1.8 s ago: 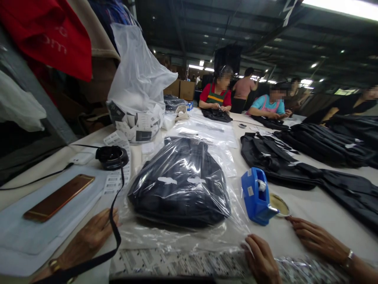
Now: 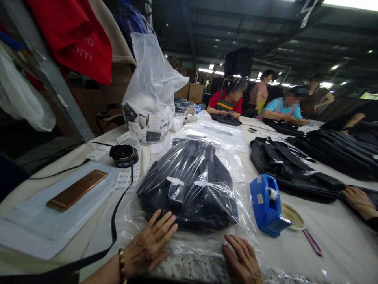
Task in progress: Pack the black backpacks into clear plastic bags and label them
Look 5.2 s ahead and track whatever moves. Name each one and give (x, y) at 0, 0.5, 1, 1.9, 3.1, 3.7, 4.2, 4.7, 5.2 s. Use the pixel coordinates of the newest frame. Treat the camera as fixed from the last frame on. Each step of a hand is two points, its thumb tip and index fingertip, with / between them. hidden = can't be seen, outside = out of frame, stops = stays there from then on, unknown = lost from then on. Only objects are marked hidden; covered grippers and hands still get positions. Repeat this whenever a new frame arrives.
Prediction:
left hand: (165, 244)/(178, 227) (161, 234)/(171, 231) (160, 225)/(170, 226) (166, 209)/(168, 213) (200, 233)/(213, 227) stops
right hand: (233, 255)/(223, 248) (234, 254)/(224, 247) (236, 239)/(228, 241) (229, 225)/(229, 235) (245, 233)/(247, 240) (253, 224)/(249, 227) (292, 213)/(286, 218) (294, 214)/(289, 216) (285, 234)/(283, 238)

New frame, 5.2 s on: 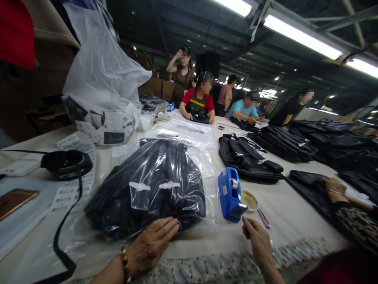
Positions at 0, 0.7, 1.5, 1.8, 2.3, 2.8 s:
left hand: (163, 239)/(179, 229) (165, 244)/(178, 229) (164, 244)/(176, 232) (167, 244)/(177, 231) (105, 250)/(115, 237) (94, 233)/(93, 241)
right hand: (242, 218)/(241, 222) (184, 219)/(184, 223) (189, 210)/(193, 207) (186, 222)/(181, 215) (180, 235)/(175, 224) (180, 235)/(175, 223)

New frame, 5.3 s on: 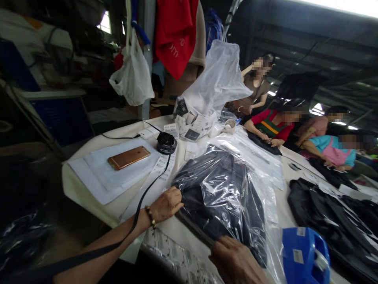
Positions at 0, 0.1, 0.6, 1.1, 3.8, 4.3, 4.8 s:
black backpack in clear plastic bag: (221, 199) (219, 198) (215, 191) (216, 192) (225, 194) (235, 198) (247, 202)
left hand: (184, 203)/(179, 208) (184, 204)/(179, 208) (182, 205)/(180, 208) (179, 203)/(180, 208) (216, 207)/(214, 211) unknown

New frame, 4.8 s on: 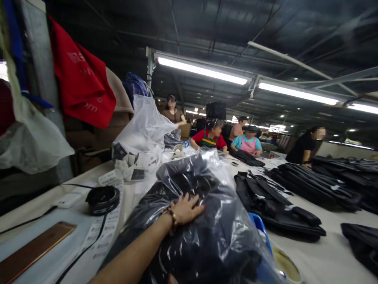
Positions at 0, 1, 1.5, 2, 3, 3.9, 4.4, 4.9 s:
black backpack in clear plastic bag: (192, 225) (181, 232) stops
small white barcode label: hidden hidden hidden hidden hidden (120, 237) (150, 222) (183, 198)
left hand: (202, 220)/(196, 211) (87, 267)/(85, 257) (89, 269)/(80, 253) (93, 239)/(90, 247) (91, 252)/(99, 242) (115, 226)/(113, 241) (152, 217)/(148, 226) (184, 197)/(182, 199)

